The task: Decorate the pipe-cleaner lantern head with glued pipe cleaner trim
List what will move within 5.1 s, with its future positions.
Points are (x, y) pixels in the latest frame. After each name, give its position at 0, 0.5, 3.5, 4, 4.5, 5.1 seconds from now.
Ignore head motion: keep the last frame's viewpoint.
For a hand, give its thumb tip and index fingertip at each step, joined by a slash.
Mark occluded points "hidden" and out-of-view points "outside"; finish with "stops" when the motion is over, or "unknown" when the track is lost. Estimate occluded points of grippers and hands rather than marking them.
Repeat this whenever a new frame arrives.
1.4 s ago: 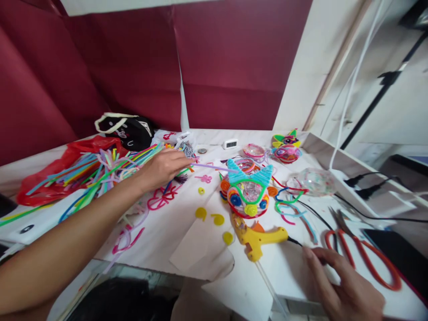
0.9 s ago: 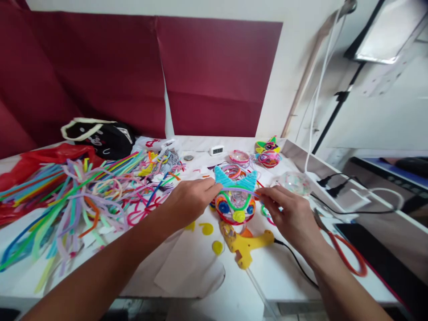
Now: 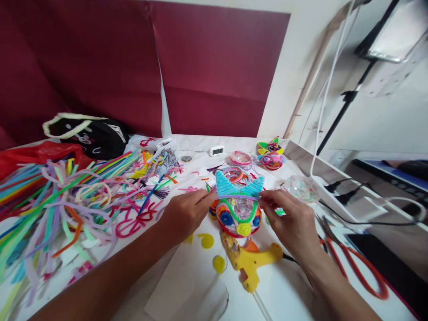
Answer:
lavender pipe cleaner: (237, 197) (229, 172) (162, 220) stops
bunch of multicolored pipe cleaners: (53, 198) (53, 198) (53, 198) (35, 213) (45, 210) (87, 204)
left hand: (210, 202)/(217, 197) (194, 189)/(199, 183) (161, 156)/(163, 159) (84, 169)/(82, 167) (85, 201)/(62, 201) (109, 200)/(82, 185)
right hand: (264, 201)/(258, 198) (272, 207)/(275, 196) unknown

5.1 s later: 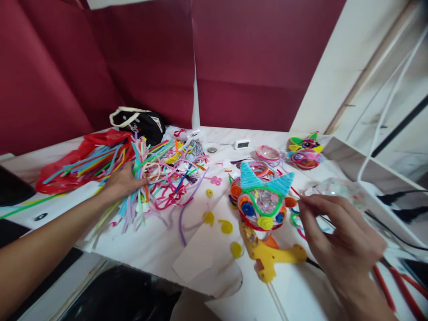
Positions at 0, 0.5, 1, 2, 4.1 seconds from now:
dark blue pipe cleaner: hidden hidden hidden (167, 187) (135, 196)
bunch of multicolored pipe cleaners: (138, 175) (149, 169) (150, 175) (153, 181) (153, 178)
left hand: (150, 177)/(132, 162) (154, 172)/(148, 158) (163, 192)/(162, 177) (158, 174)/(156, 176) (163, 176)/(155, 179)

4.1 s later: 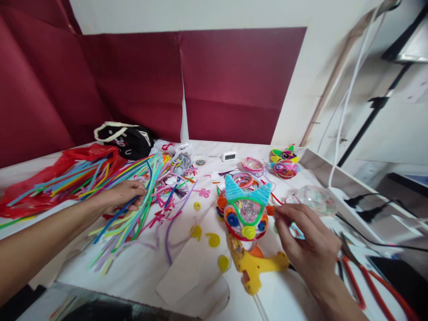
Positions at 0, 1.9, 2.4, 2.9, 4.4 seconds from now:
dark blue pipe cleaner: (119, 215) (128, 238) (134, 292) (261, 180) (266, 167)
left hand: (151, 192)/(142, 195) (156, 193)/(156, 199) (160, 186)/(164, 186) (164, 147)/(165, 154) (229, 167)/(235, 174)
right hand: (281, 216)/(274, 214) (138, 233)/(140, 232) (146, 279)/(151, 286) (259, 170)/(245, 180) (306, 170)/(291, 174)

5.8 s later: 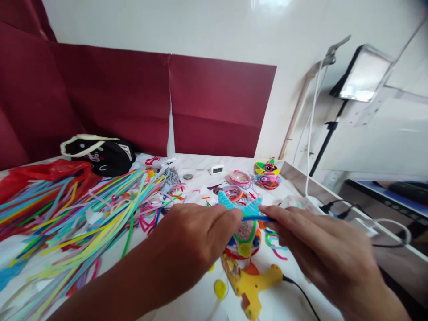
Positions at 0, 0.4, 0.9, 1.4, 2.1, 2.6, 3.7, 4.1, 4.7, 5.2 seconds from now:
dark blue pipe cleaner: (257, 218) (257, 226) (276, 222) (270, 232) (268, 242) (267, 247) (266, 249) (265, 241) (276, 216) (276, 219)
left hand: (232, 224)/(237, 224) (232, 228)/(237, 224) (215, 212)/(210, 207) (219, 218)/(216, 208) (222, 217)/(223, 207) (224, 221)/(225, 210) (225, 223)/(227, 214) (225, 222)/(225, 212) (228, 216)/(229, 209) (232, 218)/(232, 212)
right hand: (284, 232)/(267, 215) (265, 236)/(254, 229) (271, 223)/(265, 219) (259, 230)/(254, 229) (252, 240)/(247, 232) (252, 241)/(245, 233) (247, 242)/(242, 231) (249, 236)/(246, 226) (270, 218)/(265, 207) (271, 220)/(269, 220)

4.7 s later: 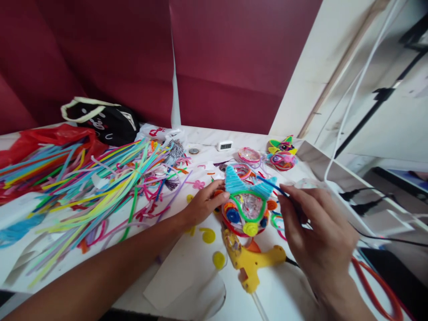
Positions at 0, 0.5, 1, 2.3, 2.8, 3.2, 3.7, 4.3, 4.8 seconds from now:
dark blue pipe cleaner: (291, 199) (289, 202) (285, 206) (271, 202) (278, 203) stops
left hand: (232, 194)/(234, 187) (236, 196)/(236, 190) (238, 197)/(240, 190) (230, 197)/(239, 190) (231, 223)/(239, 194) (232, 235)/(238, 192) (232, 229)/(232, 186) (233, 228)/(232, 197) (234, 227)/(234, 195)
right hand: (282, 200)/(278, 188) (282, 203)/(279, 203) (280, 207)/(274, 207) (272, 208)/(271, 206) (281, 207)/(282, 210) (276, 210)/(279, 217) (274, 208)/(279, 214) (272, 209)/(279, 215) (273, 204)/(279, 213)

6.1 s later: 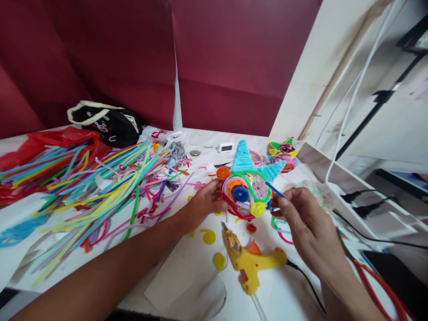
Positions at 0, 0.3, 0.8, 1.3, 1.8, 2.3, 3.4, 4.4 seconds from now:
dark blue pipe cleaner: (283, 197) (280, 196) (275, 204) (273, 221) (272, 218) (278, 207) (297, 230) (283, 226)
pipe-cleaner lantern head with light blue ears: (251, 187) (248, 187) (243, 186) (239, 186) (236, 186) (234, 186) (229, 185) (225, 181)
left hand: (229, 206)/(232, 181) (230, 205)/(235, 184) (231, 207)/(233, 179) (228, 201)/(229, 173) (225, 200)/(227, 175) (225, 201)/(225, 176) (220, 198)/(218, 174) (219, 191)/(216, 169)
right hand: (281, 198)/(281, 203) (278, 199)/(279, 203) (267, 203)/(268, 206) (260, 210)/(258, 213) (260, 211)/(257, 209) (269, 209)/(266, 205) (266, 210)/(262, 204) (358, 282)/(356, 271)

